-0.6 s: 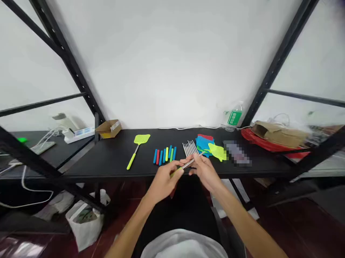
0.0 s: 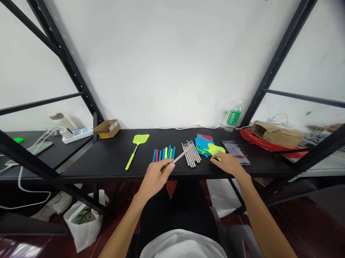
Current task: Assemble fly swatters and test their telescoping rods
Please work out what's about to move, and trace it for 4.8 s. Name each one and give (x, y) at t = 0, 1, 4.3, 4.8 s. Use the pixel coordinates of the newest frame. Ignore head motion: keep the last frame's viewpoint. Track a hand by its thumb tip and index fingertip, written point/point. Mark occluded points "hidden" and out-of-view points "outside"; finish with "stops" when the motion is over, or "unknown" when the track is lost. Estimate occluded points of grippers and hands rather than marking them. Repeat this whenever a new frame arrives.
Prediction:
metal rod with yellow-green grip: (174, 162) (176, 164) (135, 152) (131, 155)
yellow-green swatter head: (217, 150) (229, 141) (145, 137) (143, 137)
left hand: (174, 165)/(177, 165) (175, 168)/(178, 168) (134, 157)/(133, 155) (150, 158)/(150, 154)
right hand: (212, 159)/(211, 161) (235, 145)/(234, 146) unknown

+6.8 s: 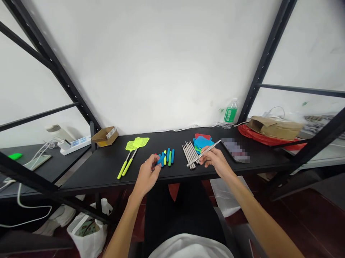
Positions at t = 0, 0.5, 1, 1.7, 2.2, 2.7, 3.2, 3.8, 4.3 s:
blue handle grip: (160, 161) (172, 164) (174, 165) (172, 163) (162, 159) (164, 161) (165, 162) (163, 164) (166, 165)
telescoping metal rod: (204, 153) (208, 150) (201, 154) (189, 155) (180, 149) (183, 152) (184, 153) (182, 155) (184, 158)
blue swatter head: (204, 143) (204, 143) (204, 143) (204, 143) (204, 142) (217, 140) (213, 142) (213, 143) (212, 145)
left hand: (160, 164)/(162, 162) (169, 166)/(174, 162) (171, 167)/(176, 163) (169, 165)/(174, 163) (159, 162)/(163, 158) (162, 163)/(166, 160) (162, 163)/(167, 160) (161, 164)/(166, 161) (165, 167)/(169, 165)
right hand: (203, 153)/(202, 153) (208, 148)/(207, 150) (200, 152)/(200, 153) (192, 159)/(188, 152) (200, 147)/(210, 135) (220, 140)/(221, 143) (218, 141)/(218, 144) (217, 143)/(219, 148) (215, 144)/(218, 149)

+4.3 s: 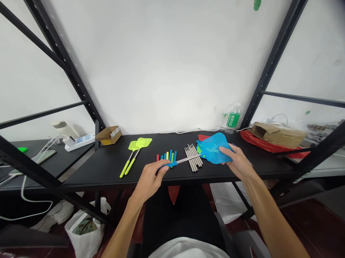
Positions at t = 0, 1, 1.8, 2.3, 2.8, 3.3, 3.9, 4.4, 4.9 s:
blue handle grip: (170, 166) (132, 164) (135, 167) stops
telescoping metal rod: (188, 159) (139, 154) (145, 154) stops
blue swatter head: (216, 148) (148, 142) (154, 143) stops
red handle grip: (158, 158) (158, 158) (154, 161) (156, 162) (157, 158) (180, 162) (183, 166) (184, 167) (188, 174)
telescoping metal rod: hidden (197, 155) (197, 155) (198, 157) (203, 147) (211, 150) (214, 150) (217, 149) (210, 150)
left hand: (169, 167)/(173, 165) (134, 162)/(133, 162) (157, 165)/(156, 163) (156, 167)/(154, 170) (154, 163)/(153, 167) (174, 168)/(174, 170) (176, 171)/(178, 173) (178, 171)/(179, 175) (189, 179)/(191, 182)
right hand: (219, 147)/(221, 152) (206, 152)/(201, 152) (201, 162)/(204, 166) (203, 167)/(208, 173) (207, 152)/(206, 158) (200, 154)/(198, 156) (197, 158)/(194, 158) (198, 159)/(196, 160) (194, 165)/(190, 165)

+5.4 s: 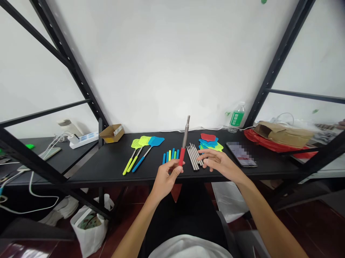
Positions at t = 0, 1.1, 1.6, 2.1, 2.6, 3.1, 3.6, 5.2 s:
red handle grip: (182, 156) (161, 154) (157, 157) (171, 164) (186, 164) (186, 165) (184, 165) (151, 161)
telescoping metal rod: (186, 133) (168, 128) (174, 129) (200, 152) (207, 158) (207, 160) (201, 160) (157, 151)
red swatter head: (208, 137) hidden hidden (236, 143) (241, 146) (243, 146) (233, 146) (166, 141)
left hand: (182, 166)/(185, 164) (172, 162)/(176, 160) (172, 162)/(176, 163) (169, 167)/(174, 170) (175, 167)/(179, 168) (174, 168)/(178, 171) (175, 169)/(178, 173) (159, 163)/(157, 168)

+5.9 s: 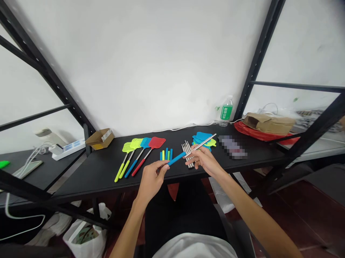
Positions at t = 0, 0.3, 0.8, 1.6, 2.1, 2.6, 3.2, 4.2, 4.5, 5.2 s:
blue handle grip: (176, 159) (176, 159) (178, 160) (169, 165) (167, 166) (157, 163) (159, 163) (163, 166) (163, 167) (140, 159)
telescoping metal rod: (201, 145) (203, 145) (205, 144) (190, 152) (186, 155) (177, 148) (177, 150) (186, 154) (185, 159) (150, 148)
blue swatter head: (204, 136) (204, 136) (204, 136) (204, 136) (204, 136) (202, 135) hidden (218, 143) (216, 146) (162, 135)
left hand: (168, 165)/(171, 162) (166, 165)/(170, 162) (169, 167)/(173, 164) (172, 166)/(174, 166) (170, 166)/(172, 163) (160, 164)/(161, 160) (162, 164)/(165, 161) (165, 167)/(169, 163) (165, 169)/(169, 164) (141, 160)/(142, 158)
right hand: (191, 150)/(191, 150) (194, 146)/(194, 147) (190, 151)/(192, 151) (203, 140)/(198, 144) (195, 145)/(190, 151) (201, 132)/(204, 129) unknown

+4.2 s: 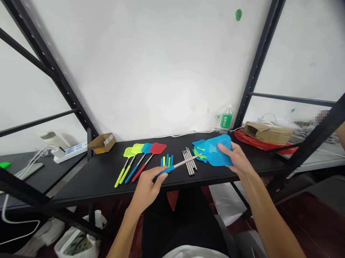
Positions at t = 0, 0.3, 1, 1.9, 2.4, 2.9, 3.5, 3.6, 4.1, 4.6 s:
blue handle grip: (165, 171) (165, 173) (142, 165) (146, 170) hidden hidden (145, 175) stops
telescoping metal rod: (188, 161) (187, 165) (152, 154) (155, 160) stops
blue swatter head: (218, 150) (216, 154) (164, 141) (164, 149) (167, 149) stops
blue handle grip: (162, 162) (162, 162) (162, 162) (162, 162) (162, 162) (159, 167) (173, 165) (176, 168) (180, 169) (182, 171)
telescoping metal rod: hidden hidden (192, 158) (192, 158) (192, 158) (193, 157) (206, 148) (204, 149) (203, 150) (207, 147)
left hand: (166, 173)/(171, 169) (166, 175)/(170, 170) (143, 165)/(143, 164) (147, 170)/(146, 170) (160, 171)/(160, 166) (158, 174)/(158, 174) (166, 171)/(172, 166) (170, 172)/(175, 168) (172, 174)/(179, 169) (175, 178)/(182, 174)
right hand: (218, 145)/(217, 147) (215, 149)/(214, 150) (211, 145)/(210, 140) (200, 153)/(199, 152) (196, 163)/(196, 165) (199, 167)/(202, 172) (198, 153)/(198, 154) (195, 154)/(196, 155) stops

